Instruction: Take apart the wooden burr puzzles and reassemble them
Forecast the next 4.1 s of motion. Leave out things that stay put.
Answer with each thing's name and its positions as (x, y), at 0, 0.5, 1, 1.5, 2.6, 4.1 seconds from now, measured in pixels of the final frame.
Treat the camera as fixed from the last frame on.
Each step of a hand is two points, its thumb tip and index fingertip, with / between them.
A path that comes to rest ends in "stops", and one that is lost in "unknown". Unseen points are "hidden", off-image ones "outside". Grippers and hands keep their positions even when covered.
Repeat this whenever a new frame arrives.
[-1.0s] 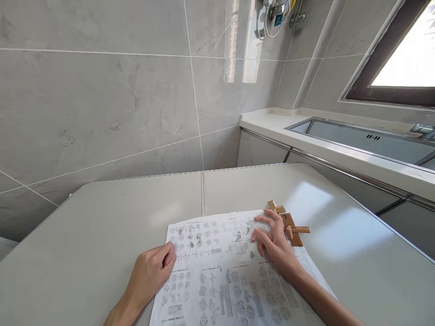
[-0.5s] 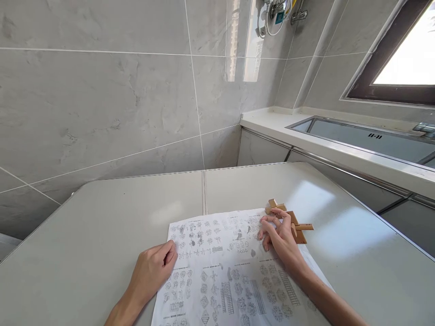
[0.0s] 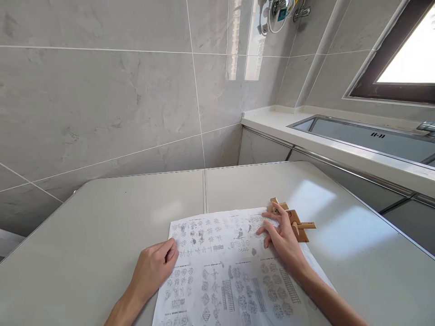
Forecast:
light wooden notched bar: (277, 206) (267, 205) (231, 243) (237, 259) (236, 267) (234, 258)
light wooden notched bar: (277, 206) (267, 205) (231, 243) (237, 258) (232, 258) (231, 245)
light wooden notched bar: (277, 206) (267, 205) (231, 243) (237, 258) (236, 263) (233, 249)
left hand: (171, 250)/(163, 262) (172, 249)/(161, 263) (229, 257)/(228, 228) (244, 289)/(240, 245) (255, 294)/(234, 256) (250, 274)/(238, 244)
right hand: (264, 218)/(272, 203) (262, 224)/(263, 207) (247, 261)/(240, 255) (240, 270)/(236, 277) (240, 271)/(239, 266) (243, 256)/(236, 252)

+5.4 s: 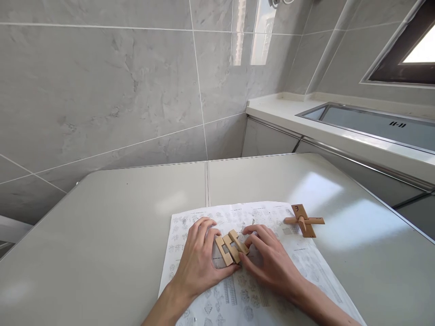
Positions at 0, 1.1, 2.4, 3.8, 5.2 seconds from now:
light wooden notched bar: (224, 251) (175, 223) stops
light wooden notched bar: (232, 248) (179, 219) stops
light wooden notched bar: (239, 242) (183, 214) stops
brown wooden slat with side notch: (302, 222) (302, 222) (302, 222) (270, 225) (242, 267)
brown wooden slat with oval slot: (304, 220) (304, 220) (304, 220) (272, 225) (240, 268)
brown wooden notched slat: (304, 221) (304, 221) (304, 221) (270, 224) (239, 264)
left hand: (235, 264)/(223, 238) (191, 218)/(178, 206) (224, 249)/(229, 252) (223, 250)/(228, 252) (254, 312)/(241, 238)
right hand: (245, 251)/(249, 253) (244, 253)/(240, 257) (263, 218)/(265, 234) (257, 237)/(259, 246) (253, 264)/(264, 286)

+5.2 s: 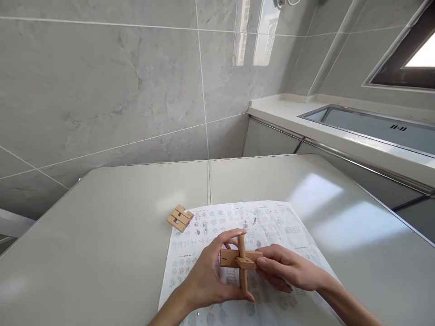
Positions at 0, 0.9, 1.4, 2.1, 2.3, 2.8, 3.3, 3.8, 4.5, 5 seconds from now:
brown wooden slat with side notch: (244, 263) (237, 250) (236, 250) (235, 246) (233, 244) (239, 258) (252, 242) (249, 250) (247, 244) (247, 244)
brown wooden slat with oval slot: (243, 264) (237, 250) (235, 252) (234, 247) (236, 248) (243, 266) (219, 228) (231, 237) (236, 247) (240, 247)
brown wooden notched slat: (241, 260) (237, 254) (237, 256) (237, 259) (237, 259) (242, 278) (220, 239) (233, 247) (238, 257) (244, 273)
left hand: (256, 306)/(243, 235) (252, 282)/(236, 232) (252, 286)/(236, 233) (254, 284)/(236, 233) (254, 283)/(241, 241) (253, 310)/(242, 236) (229, 247)/(217, 216) (245, 272)/(223, 219) (251, 287)/(231, 229) (259, 314)/(240, 241)
right hand: (256, 260)/(266, 282) (247, 253)/(242, 251) (249, 251)/(243, 253) (249, 247)/(243, 240) (246, 270)/(244, 229) (249, 283)/(234, 248) (249, 258)/(247, 219) (243, 262)/(240, 223) (251, 246)/(244, 246) (252, 247)/(247, 250)

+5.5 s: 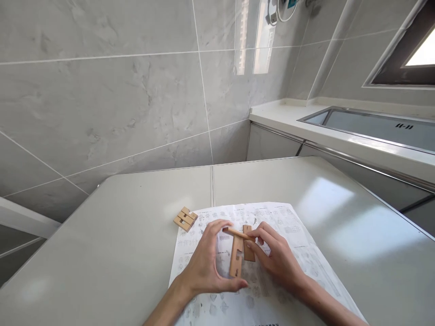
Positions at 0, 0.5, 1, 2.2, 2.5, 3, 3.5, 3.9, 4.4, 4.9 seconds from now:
brown wooden slat with side notch: (249, 244) (249, 244) (249, 244) (249, 244) (249, 244) (249, 244) (240, 240) (237, 243) (209, 260) (173, 257)
brown wooden slat with oval slot: (239, 234) (239, 238) (233, 243) (255, 221) (258, 225) (257, 234) (249, 236) (243, 241) (215, 254) (176, 249)
brown wooden notched slat: (237, 257) (230, 255) (231, 257) (254, 256) (241, 239) (235, 236) (233, 245) (234, 249) (211, 255) (188, 261)
left hand: (250, 288)/(231, 225) (238, 255)/(236, 245) (235, 261)/(235, 250) (259, 266)/(256, 249) (238, 240)/(239, 252) (237, 233)/(234, 228) (252, 256)/(242, 225) (256, 269)/(250, 227) (227, 269)/(214, 237) (189, 252)/(170, 233)
right hand: (251, 238)/(248, 242) (248, 249)/(240, 243) (247, 255)/(230, 240) (260, 230)/(257, 231) (262, 226)/(269, 240) (260, 230)/(271, 249) (255, 237)/(259, 247) (253, 239)/(252, 246) (254, 242)/(252, 247) (253, 244)/(251, 248)

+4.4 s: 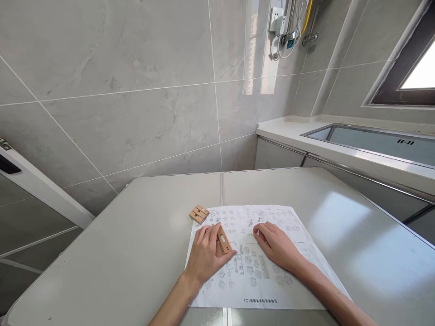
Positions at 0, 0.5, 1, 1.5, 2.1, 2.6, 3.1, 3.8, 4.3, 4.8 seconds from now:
light wooden notched bar: (196, 217) (196, 217) (196, 217) (196, 217) (196, 217) (196, 217) (202, 217) (237, 245) (236, 234) (242, 237)
light wooden notched bar: (199, 214) (199, 214) (199, 214) (199, 214) (199, 214) (198, 213) (205, 213) (244, 245) stops
light wooden notched bar: (203, 210) (203, 210) (203, 210) (203, 210) (203, 210) (202, 210) (208, 210) (252, 244) (252, 228) (244, 237)
brown wooden slat with side notch: (220, 244) (189, 241) (189, 240) (187, 239) (191, 238) stops
brown wooden slat with oval slot: (224, 240) (192, 235) (193, 232) stops
brown wooden notched slat: (221, 241) (202, 245) (184, 248) (182, 249) (189, 248) stops
left hand: (234, 252)/(224, 225) (203, 237)/(188, 221) (177, 226)/(177, 220) (174, 232)/(181, 224) (179, 235)/(187, 225) (201, 218)/(194, 207) (213, 217)/(205, 204) (252, 263)/(239, 238) (248, 248)/(235, 222) (254, 257)/(243, 228)
right hand: (257, 233)/(256, 238) (257, 235)/(255, 239) (256, 234)/(255, 239) (256, 234)/(256, 240) (256, 234)/(256, 240) (257, 234)/(257, 239) (257, 233)/(257, 239) (253, 242)/(255, 247) (254, 238)/(253, 235) (250, 240)/(249, 237)

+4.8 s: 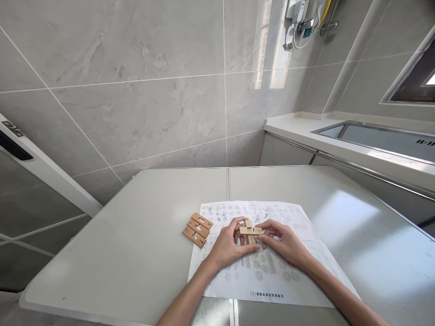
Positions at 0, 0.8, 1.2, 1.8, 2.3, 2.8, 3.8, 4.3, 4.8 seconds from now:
light wooden notched bar: (249, 230) (252, 236) (252, 236) (241, 222) (240, 220) (245, 229) (249, 233) (253, 232) (256, 232)
light wooden notched bar: (251, 241) hidden hidden (252, 239) (251, 228) (248, 226) (250, 229) (254, 231) (257, 232)
light wooden notched bar: (251, 231) (251, 230) (252, 228) (239, 217) (238, 217) (241, 221) (246, 227) (251, 229) (254, 231)
left hand: (262, 250)/(250, 222) (265, 255)/(254, 225) (264, 254)/(254, 225) (253, 232)/(239, 211) (252, 231)/(239, 211) (256, 239)/(245, 216) (260, 247)/(252, 221) (264, 249)/(254, 221) (265, 250)/(256, 218)
right hand: (257, 234)/(256, 231) (259, 232)/(257, 230) (258, 232)/(257, 229) (256, 243)/(251, 238) (258, 232)/(255, 229) (261, 233)/(252, 228) (261, 237)/(250, 234) (260, 231)/(255, 235) (262, 228)/(269, 244)

